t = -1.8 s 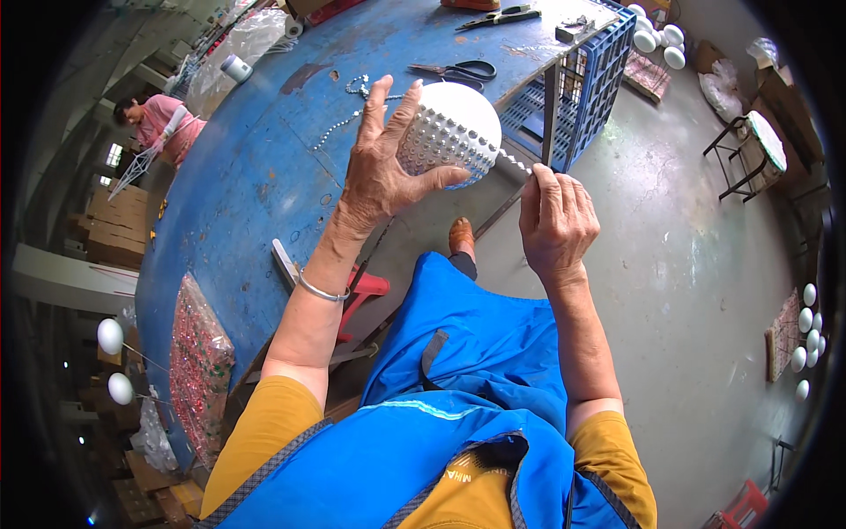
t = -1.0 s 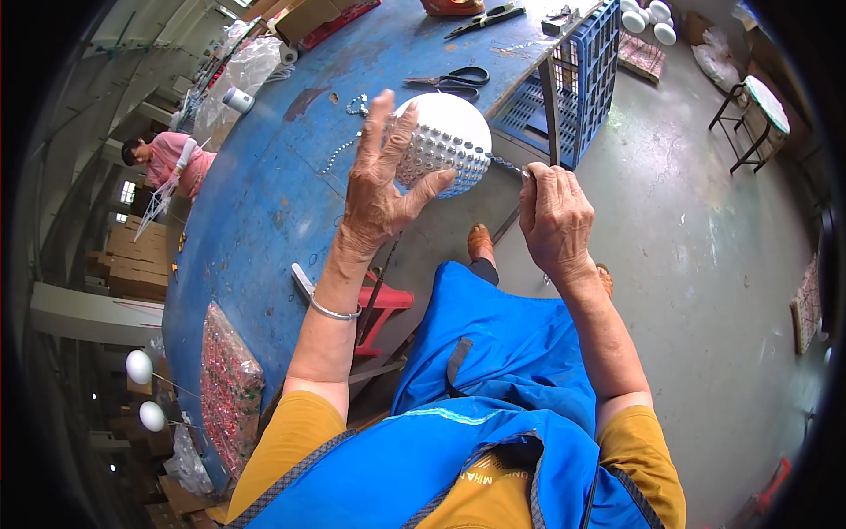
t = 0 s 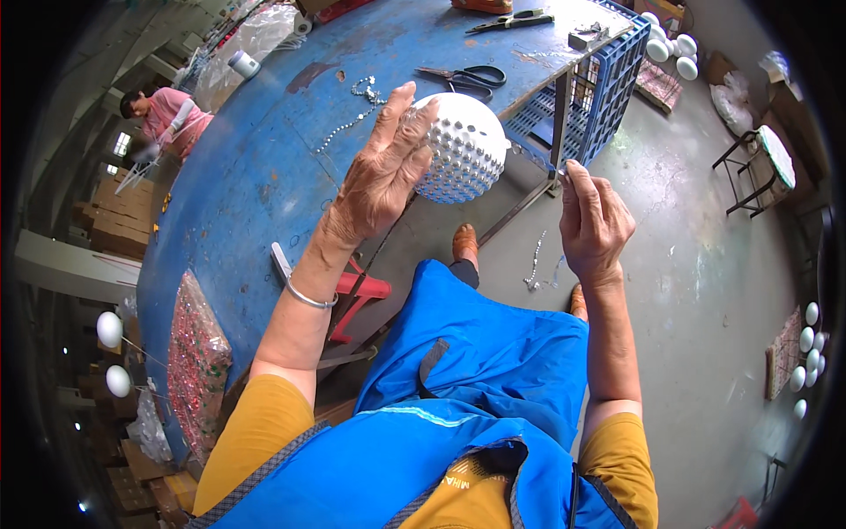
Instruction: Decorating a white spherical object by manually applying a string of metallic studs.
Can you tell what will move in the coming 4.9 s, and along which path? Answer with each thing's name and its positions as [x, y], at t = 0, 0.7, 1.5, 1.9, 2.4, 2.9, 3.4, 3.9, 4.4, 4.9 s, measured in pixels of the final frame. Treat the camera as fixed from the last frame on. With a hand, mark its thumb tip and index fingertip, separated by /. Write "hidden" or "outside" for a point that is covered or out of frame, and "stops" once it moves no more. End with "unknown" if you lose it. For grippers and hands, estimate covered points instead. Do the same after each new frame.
string of silver studs: [545, 165] [541, 185] [520, 169] [520, 172] [533, 181] [544, 190] [540, 185] [560, 177] [551, 170] [553, 180]
left hand: [450, 181]/[434, 105] [461, 181]/[474, 115] [436, 150]/[453, 97] [449, 178]/[442, 108] [453, 172]/[452, 99] [461, 181]/[449, 96] [454, 177]/[448, 97] [456, 180]/[463, 109] [443, 158]/[445, 97] [451, 173]/[447, 108]
right hand: [568, 177]/[571, 168] [567, 196]/[559, 218] [507, 168]/[507, 173] [525, 178]/[520, 209] [574, 193]/[521, 200] [578, 194]/[546, 206] [566, 212]/[562, 203] [589, 192]/[594, 174] [567, 192]/[572, 178] [567, 207]/[577, 200]

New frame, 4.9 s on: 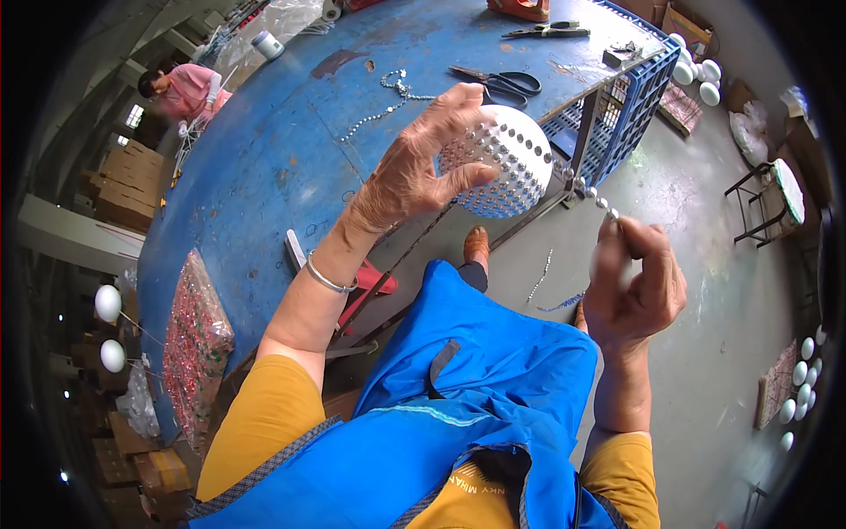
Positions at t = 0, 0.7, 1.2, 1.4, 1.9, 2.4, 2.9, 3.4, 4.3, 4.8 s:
string of silver studs: [598, 200] [568, 197] [569, 194] [572, 188] [572, 285] [574, 285] [552, 173] [562, 177] [576, 177] [574, 174]
left hand: [492, 179]/[496, 113] [477, 172]/[483, 104] [488, 192]/[490, 113] [494, 195]/[497, 113] [499, 200]/[513, 130] [487, 200]/[501, 128] [488, 204]/[502, 129] [490, 197]/[512, 122] [476, 195]/[482, 115] [479, 188]/[469, 100]
right hand: [607, 228]/[619, 223] [579, 215]/[587, 203] [576, 210]/[592, 198] [579, 203]/[590, 189] [552, 166]/[546, 144] [555, 180]/[550, 148] [560, 183]/[565, 168] [557, 181]/[570, 166] [596, 191]/[602, 169] [593, 193]/[597, 170]

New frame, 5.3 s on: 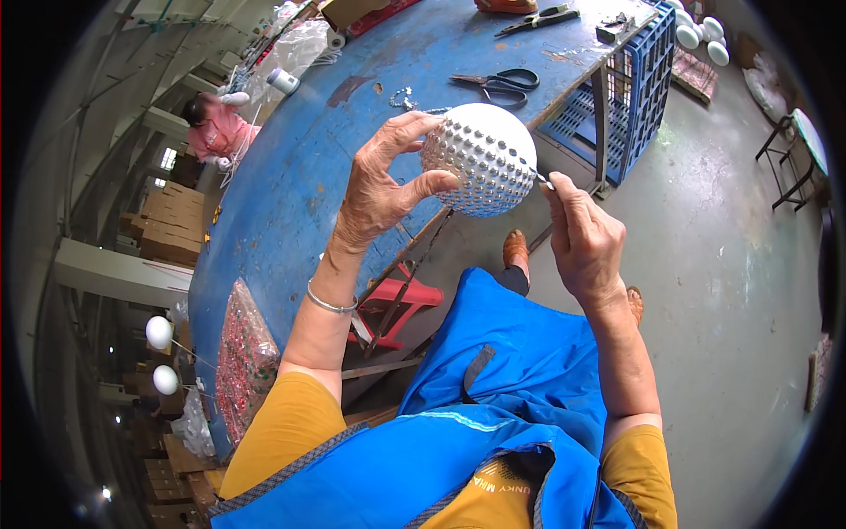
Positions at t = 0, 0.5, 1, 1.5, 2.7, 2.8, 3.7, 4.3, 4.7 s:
white studded foam ball: [480, 159] [480, 162] [480, 159] [478, 158] [482, 161] [482, 161] [489, 155] [486, 152] [468, 145]
string of silver studs: [545, 183] [579, 155] [569, 178] [553, 180] [545, 169] [546, 165] [573, 230] [538, 152] [513, 151]
left hand: [458, 190]/[436, 105] [489, 203]/[471, 128] [480, 203]/[455, 111] [450, 193]/[448, 121] [486, 192]/[470, 114] [486, 191]/[472, 114] [476, 151]/[464, 87] [472, 176]/[405, 111] [489, 207]/[454, 114]
right hand: [556, 193]/[552, 177] [619, 158]/[601, 183] [600, 184]/[577, 201] [571, 186]/[557, 200] [549, 172]/[553, 182] [558, 166]/[561, 179] [628, 369]/[630, 375] [559, 319]/[562, 320] [668, 345]/[671, 342]

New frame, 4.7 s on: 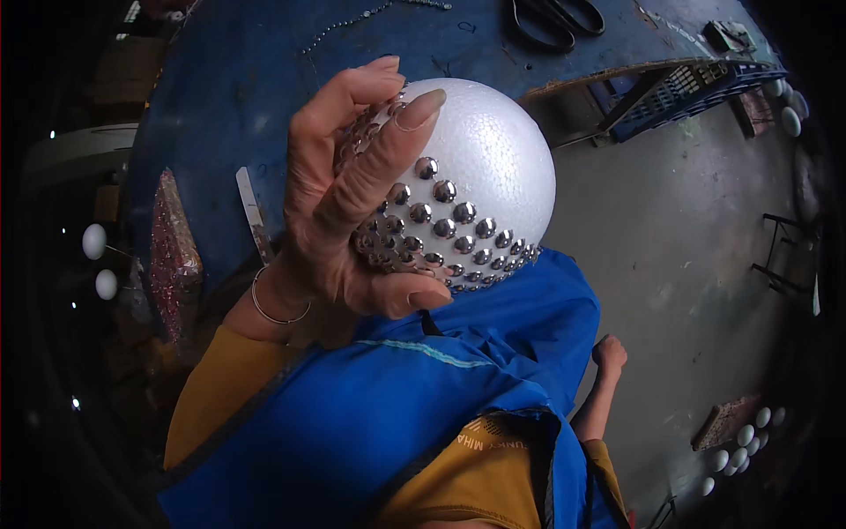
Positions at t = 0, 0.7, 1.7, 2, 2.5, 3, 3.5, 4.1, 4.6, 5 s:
white studded foam ball: [449, 185] [478, 208] [467, 205] [484, 212] [473, 212] [471, 224] [465, 224] [451, 222] [464, 222] [456, 212]
string of silver studs: [526, 251] [573, 224] [574, 235] [593, 286] [565, 259] [555, 253] [522, 262] [526, 278] [536, 261] [476, 275]
left hand: [444, 305]/[443, 106] [435, 190]/[430, 70] [430, 175]/[416, 87] [456, 181]/[475, 115] [461, 222]/[478, 113] [460, 241]/[500, 117] [445, 240]/[464, 92] [447, 229]/[475, 112] [457, 243]/[472, 116] [467, 238]/[472, 98]
right hand: [597, 339]/[601, 336] [577, 262]/[583, 239] [584, 266]/[600, 239] [612, 305]/[630, 295] [582, 272]/[588, 264] [555, 276]/[589, 257] [534, 278]/[553, 267] [528, 299]/[528, 299] [554, 269]/[557, 267] [513, 288]/[511, 305]

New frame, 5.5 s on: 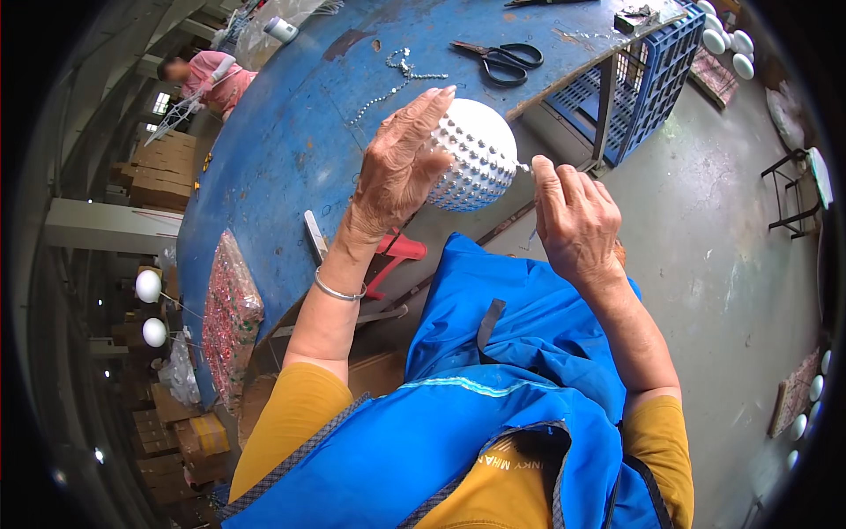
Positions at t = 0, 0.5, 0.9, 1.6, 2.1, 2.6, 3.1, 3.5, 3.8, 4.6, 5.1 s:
white studded foam ball: [465, 153] [463, 150] [465, 156] [460, 153] [455, 152] [460, 150] [456, 157] [460, 154] [456, 159] [451, 161] [450, 164]
string of silver studs: [524, 167] [532, 152] [537, 143] [527, 166] [526, 174] [528, 235] [515, 177] [475, 179] [522, 177] [510, 177] [509, 171]
left hand: [463, 156]/[454, 102] [475, 173]/[454, 95] [480, 184]/[464, 106] [464, 165]/[452, 109] [453, 146]/[434, 94] [474, 158]/[455, 104] [449, 143]/[446, 100] [470, 172]/[446, 100] [471, 180]/[451, 111] [435, 155]/[420, 112] [428, 142]/[430, 107]
right hand: [539, 192]/[540, 156] [547, 158]/[549, 148] [550, 153]/[559, 143] [543, 180]/[548, 179] [539, 192]/[547, 185] [512, 187]/[500, 204] [531, 191]/[523, 201] [488, 186]/[482, 208] [544, 182]/[540, 205] [526, 173]/[528, 204] [521, 165]/[515, 193]

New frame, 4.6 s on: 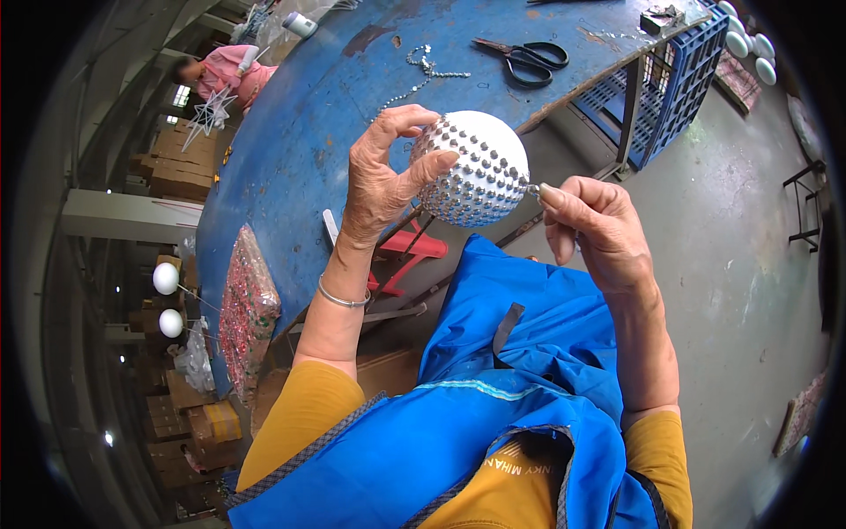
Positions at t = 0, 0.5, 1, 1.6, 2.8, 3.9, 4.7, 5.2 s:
white studded foam ball: [471, 168] [470, 172] [473, 177] [467, 178] [465, 180] [463, 177] [461, 185] [463, 188]
string of silver studs: [533, 189] [532, 183] [530, 188] [529, 202] [527, 198] [518, 198] [523, 191] [526, 186]
left hand: [454, 162]/[439, 115] [446, 149]/[449, 110] [461, 180]/[450, 120] [465, 181]/[458, 121] [467, 180]/[468, 131] [463, 186]/[458, 128] [465, 203]/[459, 139] [450, 183]/[457, 134]
right hand: [550, 185]/[551, 218] [544, 177]/[537, 205] [540, 190]/[532, 220] [537, 200]/[526, 223] [545, 202]/[529, 227] [527, 202]/[520, 226] unknown

